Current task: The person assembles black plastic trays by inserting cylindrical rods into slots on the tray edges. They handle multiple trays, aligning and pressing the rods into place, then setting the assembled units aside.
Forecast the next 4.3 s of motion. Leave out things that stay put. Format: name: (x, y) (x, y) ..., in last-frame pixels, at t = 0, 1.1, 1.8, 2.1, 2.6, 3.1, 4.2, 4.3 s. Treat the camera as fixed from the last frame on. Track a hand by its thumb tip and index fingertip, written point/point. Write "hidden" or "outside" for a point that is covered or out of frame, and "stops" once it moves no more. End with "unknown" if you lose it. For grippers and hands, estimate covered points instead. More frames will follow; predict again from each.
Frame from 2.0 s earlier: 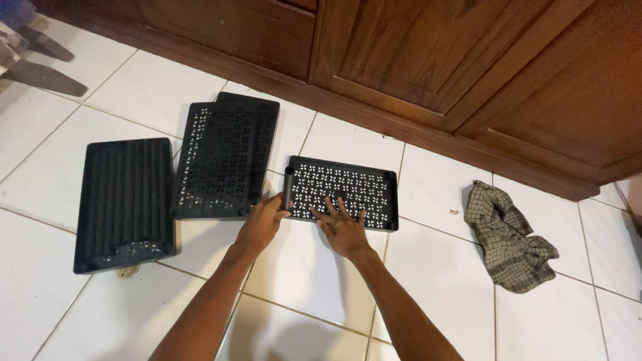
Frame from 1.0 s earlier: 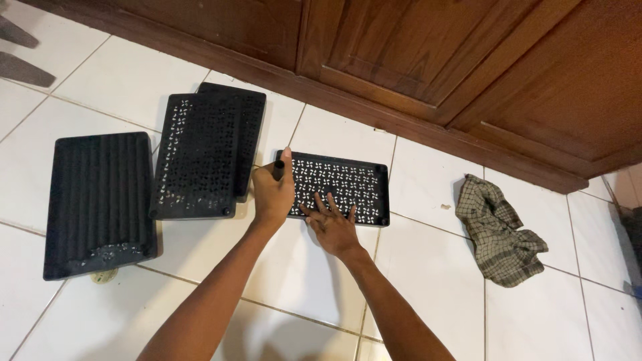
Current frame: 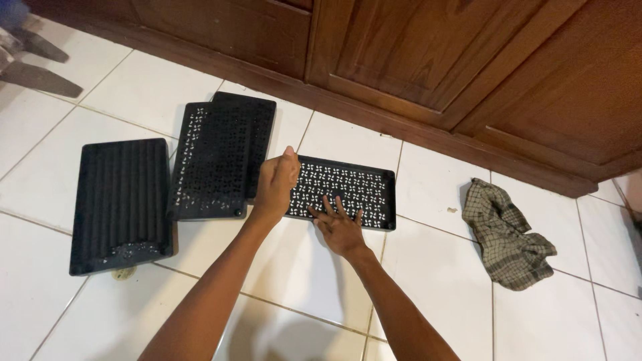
left hand: (290, 148)/(285, 178) (308, 176)/(292, 196) (297, 146)/(291, 180) (308, 137)/(298, 167) (325, 150)/(312, 155) (313, 159)/(305, 159) (286, 195)/(282, 191) (285, 194)/(282, 190)

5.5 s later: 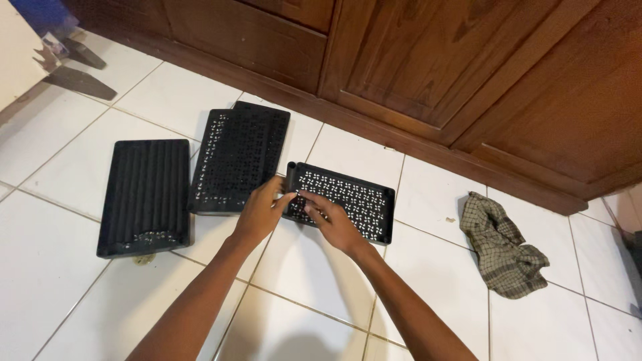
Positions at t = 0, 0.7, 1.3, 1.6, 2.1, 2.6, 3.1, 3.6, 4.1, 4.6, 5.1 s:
black perforated plastic tray: (341, 203) (339, 208) (342, 216) (346, 200) (343, 199) (344, 201) (343, 200) (342, 197) (337, 196) (328, 200) (328, 200)
black plastic rod: (289, 188) (289, 192) (291, 191) (295, 193) (294, 196) (299, 193) (295, 188) (294, 187) (286, 187) (275, 189) (275, 189)
left hand: (294, 193)/(288, 187) (300, 191)/(298, 187) (295, 191)/(294, 184) (300, 195)/(297, 187) (320, 175)/(309, 195) (315, 159)/(306, 183) (314, 154)/(306, 178) (311, 161)/(302, 185) (303, 178)/(295, 184) (257, 148)/(265, 144) (182, 157)/(187, 152)
right hand: (307, 210)/(302, 194) (297, 188)/(290, 178) (292, 178)/(292, 168) (301, 203)/(303, 177) (342, 238)/(336, 225) (340, 232)/(326, 223) (338, 228)/(324, 217) (336, 228)/(324, 216) (336, 210)/(329, 203) (278, 176)/(271, 152) (223, 166)/(201, 134)

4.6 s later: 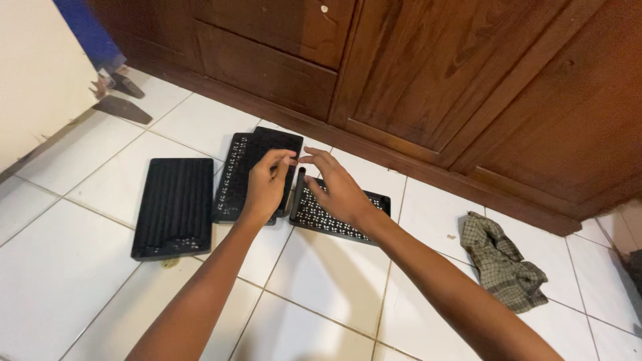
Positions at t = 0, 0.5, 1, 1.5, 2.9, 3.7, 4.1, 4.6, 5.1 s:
black plastic rod: hidden hidden hidden (178, 198) (233, 142) outside outside outside outside
left hand: (287, 158)/(293, 156) (222, 167)/(226, 162) (180, 214)/(178, 203) (183, 220)/(174, 214) (216, 169)/(221, 165) outside outside outside outside
right hand: (305, 180)/(299, 160) (261, 170)/(245, 145) (213, 218)/(196, 192) (216, 227)/(199, 210) (251, 147)/(216, 129) outside (386, 13)/outside (422, 17)/(417, 4) outside/(436, 45)

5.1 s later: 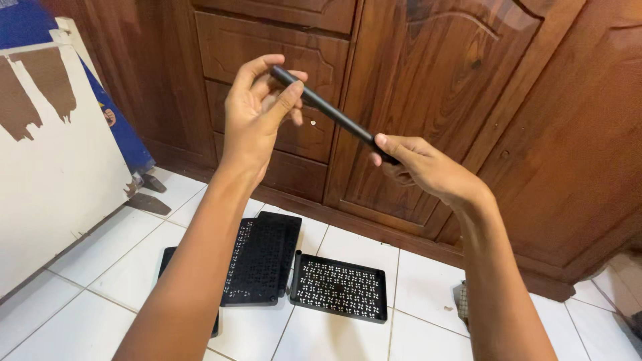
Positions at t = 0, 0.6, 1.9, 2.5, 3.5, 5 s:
black plastic rod: (336, 115) (333, 132) (312, 120) (306, 138) (346, 179) (337, 146)
left hand: (297, 79)/(285, 57) (260, 66)/(279, 67) (306, 115)/(304, 73) (343, 181)/(353, 135) (309, 183)/(300, 177) (314, 164)/(307, 123)
right hand: (380, 138)/(374, 169) (352, 152)/(344, 163) (358, 151)/(341, 156) (354, 160)/(346, 157) (327, 187)/(336, 179) (378, 125)/(375, 111)

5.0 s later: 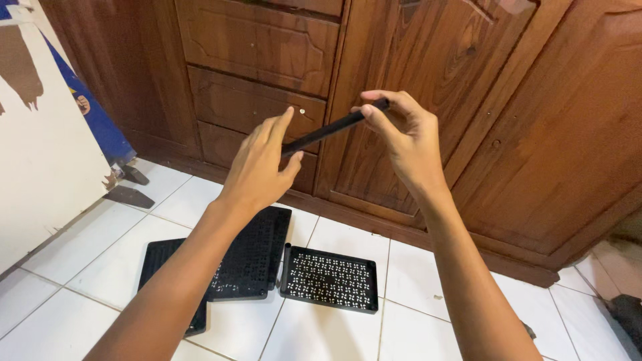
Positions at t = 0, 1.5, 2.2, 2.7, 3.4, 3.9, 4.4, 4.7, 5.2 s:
black plastic rod: (323, 132) (366, 176) (357, 170) (367, 174) (357, 172) (346, 164) (332, 171) (342, 172) (337, 192)
left hand: (299, 151)/(291, 108) (334, 109)/(339, 92) (305, 94)/(322, 96) (330, 117)/(336, 101) (297, 91)/(316, 99) (287, 109)/(291, 111) (291, 173)/(300, 158) (286, 189)/(290, 176) (323, 213)/(314, 206)
right hand: (366, 110)/(363, 95) (355, 109)/(339, 112) (343, 111)/(328, 118) (348, 113)/(336, 117) (336, 120)/(317, 131) (331, 158)/(321, 148) (347, 180)/(341, 168) (383, 172)/(382, 162) (377, 167)/(369, 152)

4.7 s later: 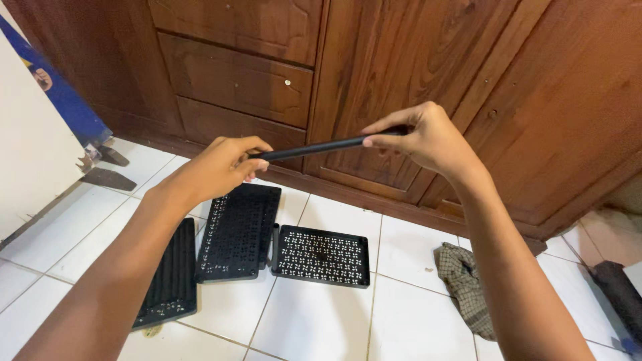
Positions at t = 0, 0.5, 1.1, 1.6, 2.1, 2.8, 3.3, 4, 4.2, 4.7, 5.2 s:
black perforated plastic tray: (322, 256) (322, 256) (322, 256) (322, 248) (329, 246) (337, 237) stops
black plastic rod: (275, 248) (275, 248) (275, 248) (275, 248) (289, 252) (328, 254) (357, 255) (379, 250) (386, 248) stops
black plastic rod: (326, 145) (322, 168) (325, 232) (313, 260) (330, 244) (334, 221) (313, 207) (328, 213) (328, 224) (318, 248) (332, 254)
left hand: (265, 166)/(270, 152) (308, 191)/(298, 184) (330, 239)/(324, 237) (316, 264)/(309, 263) (335, 249)/(328, 246) (345, 232)/(341, 232) (342, 224)/(339, 226) (339, 227)/(334, 227) (338, 234)/(332, 236) (326, 258)/(321, 253) (332, 264)/(329, 256)
right hand: (371, 145)/(370, 134) (363, 139)/(356, 123) (351, 212)/(347, 199) (327, 287)/(321, 267) (343, 291)/(334, 269) (316, 279)/(313, 262) (348, 261)/(345, 253) (378, 233)/(388, 213) (356, 252)/(355, 229) (344, 293)/(336, 273) (344, 295)/(337, 273)

